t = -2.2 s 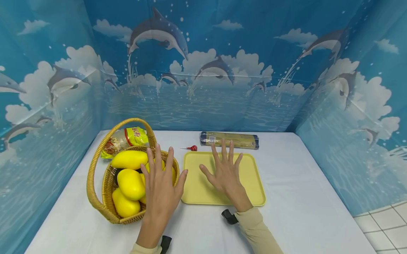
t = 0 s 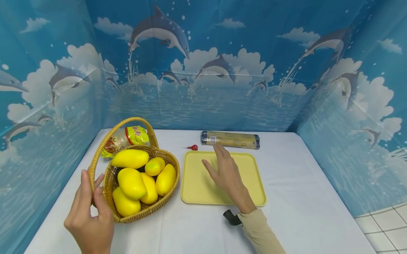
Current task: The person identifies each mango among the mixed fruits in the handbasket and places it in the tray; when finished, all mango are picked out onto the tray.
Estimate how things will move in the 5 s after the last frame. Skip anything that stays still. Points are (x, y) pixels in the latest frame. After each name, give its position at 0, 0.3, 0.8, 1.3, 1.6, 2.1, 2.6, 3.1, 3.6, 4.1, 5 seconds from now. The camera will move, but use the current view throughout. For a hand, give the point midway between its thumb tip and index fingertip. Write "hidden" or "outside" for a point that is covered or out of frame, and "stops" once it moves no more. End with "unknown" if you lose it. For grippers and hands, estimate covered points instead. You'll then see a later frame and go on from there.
yellow mango: (130, 158) (130, 158) (130, 158) (130, 158) (130, 158) (130, 158) (127, 158) (129, 158) (134, 154) (152, 152) (183, 157)
left hand: (98, 178) (98, 182) (97, 187) (97, 187) (97, 187) (97, 188) stops
right hand: (214, 151) (204, 148) (174, 152) (146, 149) (140, 148) (139, 155) (136, 158) (139, 156) (145, 153) (164, 151) (196, 156)

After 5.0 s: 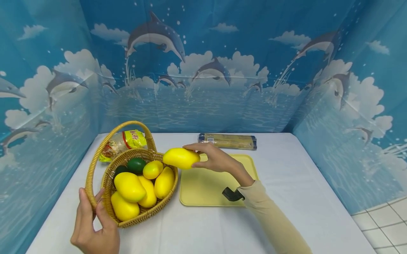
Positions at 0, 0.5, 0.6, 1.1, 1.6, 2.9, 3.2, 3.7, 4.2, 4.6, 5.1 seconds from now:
yellow mango: (181, 158) (192, 159) (195, 159) stops
right hand: (193, 157) (204, 158) (206, 159) (210, 159) (209, 157) (211, 155) (212, 152) (207, 146) (188, 151) (173, 156) (156, 160)

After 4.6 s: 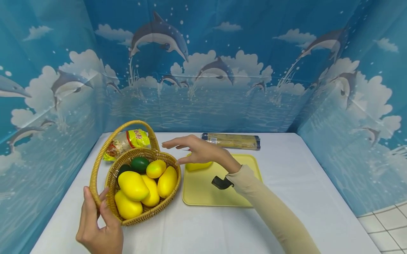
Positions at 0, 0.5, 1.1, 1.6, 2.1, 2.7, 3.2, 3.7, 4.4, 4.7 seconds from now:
yellow mango: (134, 186) (134, 186) (134, 186) (134, 186) (134, 186) (132, 187) (133, 187) (132, 188) (151, 175) (167, 170)
right hand: (176, 156) (159, 160) (142, 167) (137, 175) (139, 182) (138, 185) (137, 186) (136, 187) (156, 175) (174, 169)

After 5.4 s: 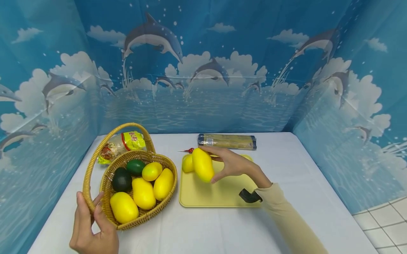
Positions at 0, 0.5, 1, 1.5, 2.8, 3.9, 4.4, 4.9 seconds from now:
yellow mango: (203, 165) (220, 167) (220, 176) (221, 183) (201, 178) (196, 180) stops
right hand: (210, 164) (227, 166) (227, 174) (231, 177) (216, 180) (215, 167) (192, 160) (171, 160)

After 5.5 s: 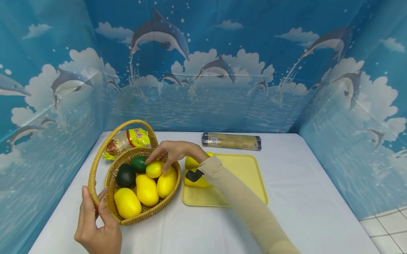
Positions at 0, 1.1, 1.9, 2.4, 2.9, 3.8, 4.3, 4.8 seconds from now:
yellow mango: (155, 169) (154, 167) (159, 153) (177, 157) (200, 166) (203, 185) (203, 191) (202, 193)
right hand: (159, 168) (154, 163) (160, 144) (172, 147) (192, 157) (198, 183) (198, 190) (196, 192)

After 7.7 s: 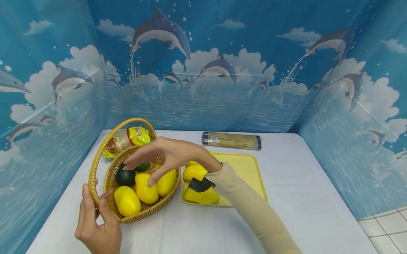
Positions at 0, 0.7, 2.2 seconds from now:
right hand: (144, 172) (140, 164) (148, 180)

